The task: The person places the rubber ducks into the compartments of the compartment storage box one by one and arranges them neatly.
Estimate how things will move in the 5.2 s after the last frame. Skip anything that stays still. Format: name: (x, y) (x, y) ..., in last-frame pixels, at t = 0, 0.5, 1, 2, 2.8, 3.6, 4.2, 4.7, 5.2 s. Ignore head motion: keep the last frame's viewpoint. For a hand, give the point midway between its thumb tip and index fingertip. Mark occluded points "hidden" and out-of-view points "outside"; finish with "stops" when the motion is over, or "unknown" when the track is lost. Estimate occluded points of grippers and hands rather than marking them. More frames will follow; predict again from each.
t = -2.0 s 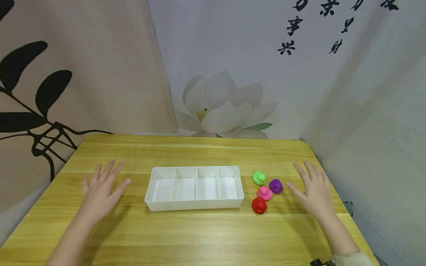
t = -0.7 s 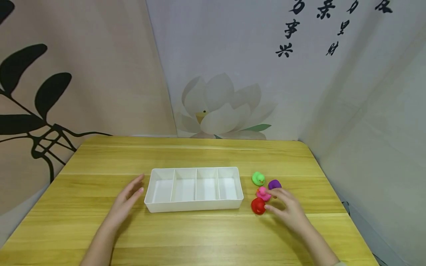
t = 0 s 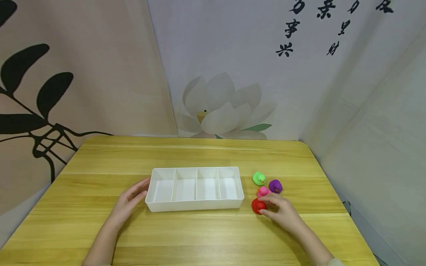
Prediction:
red rubber duck: (259, 206) (259, 206) (258, 200) (236, 184) (197, 171) (176, 180) (167, 180) (164, 182) (163, 185)
right hand: (255, 206) (255, 207) (254, 201) (231, 185) (193, 171) (171, 179) (161, 179) (158, 180) (157, 183)

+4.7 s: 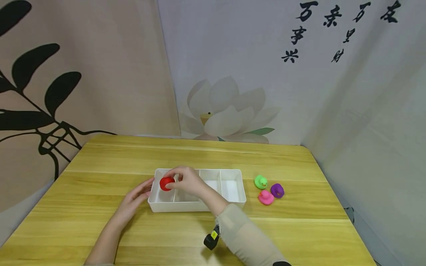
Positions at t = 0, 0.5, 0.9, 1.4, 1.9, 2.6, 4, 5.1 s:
right hand: (162, 181) (160, 184) (160, 186) (161, 188) (161, 188) (173, 180) (258, 188) (275, 188)

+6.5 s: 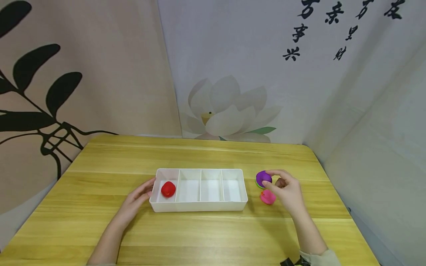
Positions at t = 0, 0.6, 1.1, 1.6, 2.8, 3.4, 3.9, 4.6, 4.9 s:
purple rubber duck: (264, 179) (230, 180) (203, 182) (192, 185) (190, 189) stops
right hand: (261, 178) (225, 180) (197, 183) (186, 184) (184, 188) (183, 189) (185, 185) (203, 180) (219, 181)

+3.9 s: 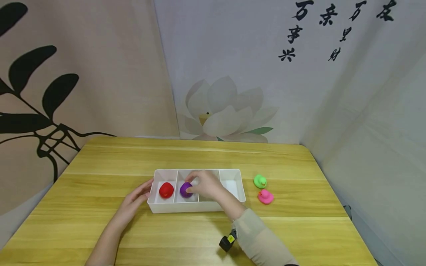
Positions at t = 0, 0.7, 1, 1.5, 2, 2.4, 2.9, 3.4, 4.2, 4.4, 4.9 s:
pink rubber duck: (266, 197) (266, 197) (266, 197) (266, 197) (266, 197) (265, 196) (266, 196) (266, 194) (252, 183) (247, 180) (234, 177)
right hand: (182, 186) (200, 180) (216, 181) (245, 184) (259, 187) (260, 191) (259, 193) (259, 191) (246, 183) (241, 181) (228, 177)

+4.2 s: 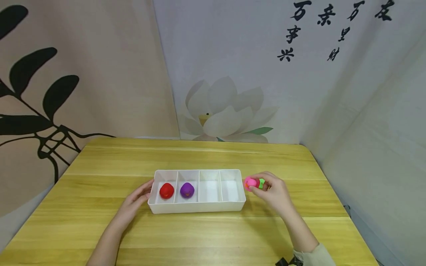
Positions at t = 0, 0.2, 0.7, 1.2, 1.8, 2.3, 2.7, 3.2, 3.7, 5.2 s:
pink rubber duck: (252, 183) (246, 181) (233, 177) (221, 177) (213, 183) (211, 186) (210, 189) stops
right hand: (246, 183) (241, 181) (228, 177) (217, 176) (209, 183) (208, 185) (207, 188) (205, 190) (205, 189) (256, 179)

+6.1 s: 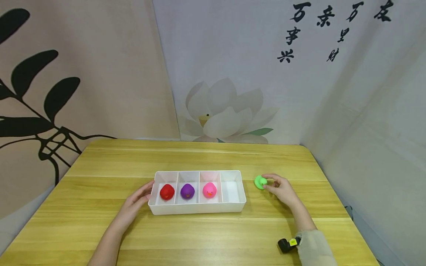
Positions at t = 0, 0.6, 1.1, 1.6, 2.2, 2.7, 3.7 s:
green rubber duck: (261, 183) (261, 181) (258, 179) (246, 181) (234, 185) (232, 188) (230, 192)
right hand: (258, 181) (258, 180) (256, 178) (243, 180) (231, 185) (229, 187) (225, 190)

